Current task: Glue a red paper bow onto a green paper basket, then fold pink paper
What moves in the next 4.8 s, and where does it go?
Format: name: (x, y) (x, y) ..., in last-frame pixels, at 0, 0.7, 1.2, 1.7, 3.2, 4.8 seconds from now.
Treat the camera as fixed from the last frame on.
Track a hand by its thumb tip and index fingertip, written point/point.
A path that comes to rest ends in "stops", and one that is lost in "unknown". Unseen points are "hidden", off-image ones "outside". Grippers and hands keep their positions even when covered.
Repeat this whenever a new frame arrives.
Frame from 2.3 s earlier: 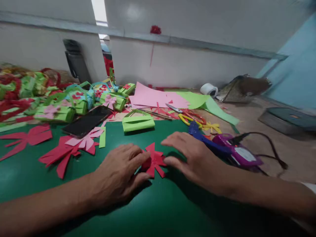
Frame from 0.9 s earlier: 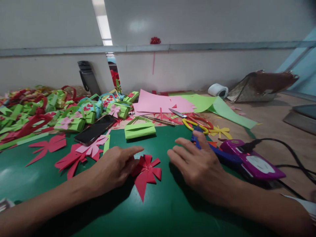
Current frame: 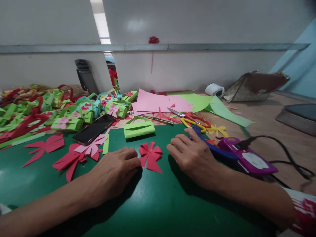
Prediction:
red paper bow: (150, 155) (147, 154) (147, 154) (147, 154) (147, 154) (142, 152)
left hand: (137, 163)/(140, 171) (147, 185)/(142, 190) (149, 187)/(146, 185) (139, 169)/(136, 181) (138, 165)/(137, 179) (141, 144)/(144, 149)
right hand: (173, 149)/(171, 153) (177, 164)/(174, 166) (167, 169)/(163, 171) (169, 165)/(168, 171) (165, 169)/(164, 173) (166, 168)/(158, 159)

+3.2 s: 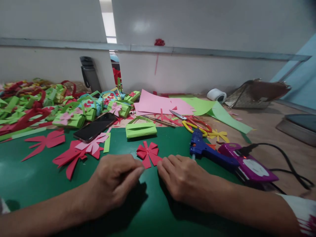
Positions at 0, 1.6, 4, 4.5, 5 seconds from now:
red paper bow: (148, 154) (145, 153) (158, 122) (150, 120) (133, 116)
red and yellow handled scissors: (191, 122) (191, 122) (207, 123) (220, 115) (205, 128)
left hand: (140, 166)/(139, 179) (144, 145)/(147, 150) (156, 118)/(156, 116) (149, 114)/(147, 116) (132, 109)/(133, 112)
right hand: (166, 171)/(165, 175) (168, 170)/(160, 160) (202, 121)/(201, 118) (203, 110)/(195, 117) unknown

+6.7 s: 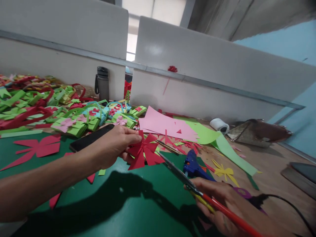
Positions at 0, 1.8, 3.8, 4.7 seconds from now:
red paper bow: (144, 149) (144, 152) (150, 165) (147, 164)
red and yellow handled scissors: (200, 194) hidden hidden (210, 211)
left hand: (143, 144)/(139, 147) (150, 144)/(148, 143) (157, 159)/(156, 153) (156, 160)/(155, 156)

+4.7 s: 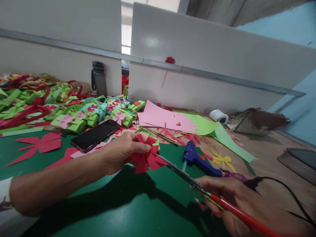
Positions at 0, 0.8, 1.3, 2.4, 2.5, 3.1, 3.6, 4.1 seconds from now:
red paper bow: (147, 154) (147, 154) (148, 154) (148, 153) (147, 155) (143, 182) (146, 209) (145, 206)
red and yellow handled scissors: (207, 194) (207, 193) (207, 193) (207, 189) (207, 184) (176, 169) (179, 150) (174, 158)
left hand: (154, 150)/(154, 146) (155, 146)/(154, 144) (156, 148)/(155, 144) (157, 148)/(154, 144) (156, 149)/(153, 146) (159, 175)/(142, 177) (166, 201)/(147, 203) (165, 199)/(147, 201)
right hand: (211, 219)/(195, 205) (200, 205)/(192, 203) (201, 208)/(195, 206) (203, 205)/(191, 189) (200, 201)/(189, 181) (183, 180)/(176, 153) (185, 161)/(174, 139) (178, 169)/(173, 159)

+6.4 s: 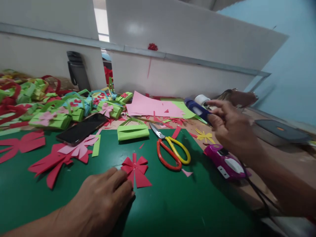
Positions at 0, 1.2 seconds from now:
left hand: (131, 188)/(130, 194) (140, 210)/(136, 197)

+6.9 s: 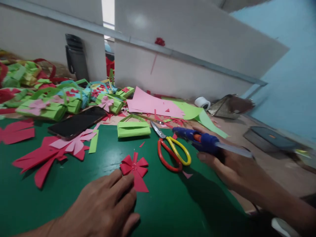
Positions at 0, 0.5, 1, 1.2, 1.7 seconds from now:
blue hot glue gun: hidden (195, 132) (185, 134) (186, 134) (190, 137)

